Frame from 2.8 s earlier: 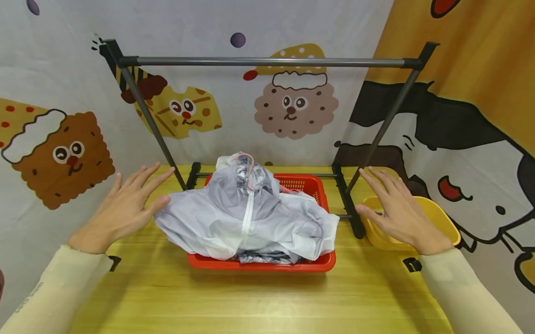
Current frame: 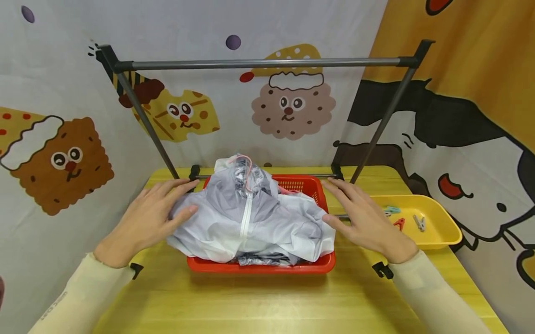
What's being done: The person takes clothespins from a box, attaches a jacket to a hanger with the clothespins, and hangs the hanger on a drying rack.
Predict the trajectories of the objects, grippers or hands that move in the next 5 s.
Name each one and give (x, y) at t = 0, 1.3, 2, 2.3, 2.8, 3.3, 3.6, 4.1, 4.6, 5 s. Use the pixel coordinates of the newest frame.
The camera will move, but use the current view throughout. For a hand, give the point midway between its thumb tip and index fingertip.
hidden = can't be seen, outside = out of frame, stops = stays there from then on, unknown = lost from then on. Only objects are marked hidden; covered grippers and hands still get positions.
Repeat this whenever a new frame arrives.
lavender and white jacket on a pink hanger: (248, 219) (248, 219) (248, 218) (248, 218) (250, 214) (253, 210) (257, 209) (261, 206) (263, 202) (267, 200)
left hand: (197, 197) (198, 204) (197, 200) (195, 196) (193, 188) (194, 183) (197, 180) (198, 179) (197, 178) (192, 177)
right hand: (325, 201) (312, 209) (308, 207) (304, 206) (304, 205) (313, 199) (320, 198) (330, 190) (338, 185) (343, 183)

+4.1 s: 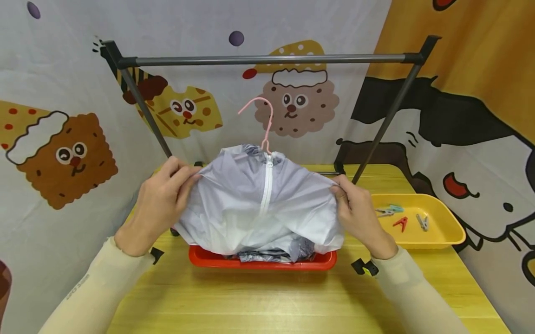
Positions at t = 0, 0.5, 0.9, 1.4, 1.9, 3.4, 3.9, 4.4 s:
right hand: (333, 188) (341, 183) (346, 182) (347, 183) (344, 187) (340, 193) (334, 195) (344, 192)

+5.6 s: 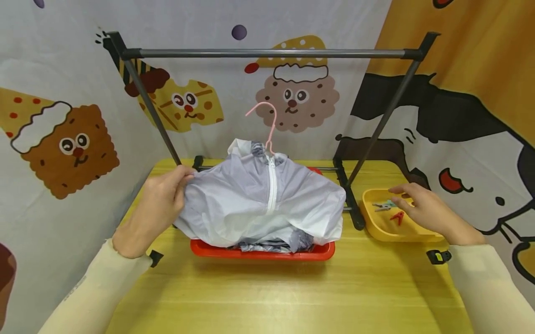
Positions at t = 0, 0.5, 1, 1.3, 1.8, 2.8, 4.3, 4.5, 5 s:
gray clothespin: (383, 207) (383, 207) (381, 207) (382, 206) (382, 208) (388, 206) (353, 183) (349, 183) (342, 178)
right hand: (393, 197) (390, 202) (380, 211) (378, 214) (379, 215) (384, 213) (354, 186) (351, 185) (347, 181)

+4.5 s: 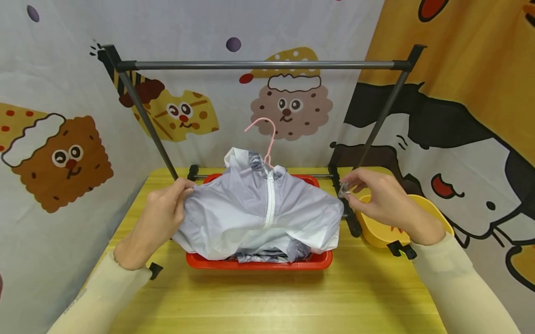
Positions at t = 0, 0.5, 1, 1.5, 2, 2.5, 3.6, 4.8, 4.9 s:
gray clothespin: (344, 190) (337, 186) (325, 182) (306, 179) (288, 174) (273, 175) (240, 169) (225, 176) (225, 178)
right hand: (346, 192) (342, 188) (331, 184) (314, 180) (292, 179) (276, 179) (240, 169) (221, 174) (221, 176)

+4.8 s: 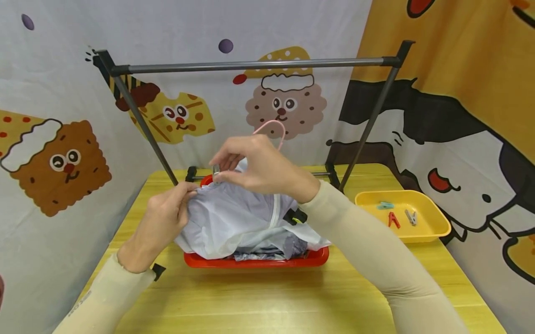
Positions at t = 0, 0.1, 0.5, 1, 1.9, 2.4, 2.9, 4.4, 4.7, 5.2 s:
gray clothespin: (217, 175) (218, 177) (217, 183) (217, 183) (214, 181) (210, 181) (207, 181) stops
right hand: (213, 174) (214, 176) (216, 181) (214, 181) (208, 178) (210, 176) (225, 174) (327, 166) (344, 170) (364, 180)

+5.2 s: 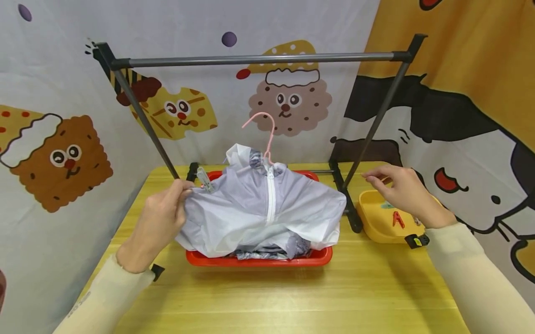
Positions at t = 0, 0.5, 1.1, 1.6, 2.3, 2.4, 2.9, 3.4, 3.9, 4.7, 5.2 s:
teal clothespin: (387, 205) (387, 205) (387, 205) (387, 205) (385, 208) (386, 207) (387, 209) (385, 206) (378, 198) (370, 191) (365, 185)
right hand: (369, 180) (377, 190) (387, 201) (387, 208) (387, 212) (386, 213) (387, 211) (383, 206) (377, 192) (371, 189) (368, 185)

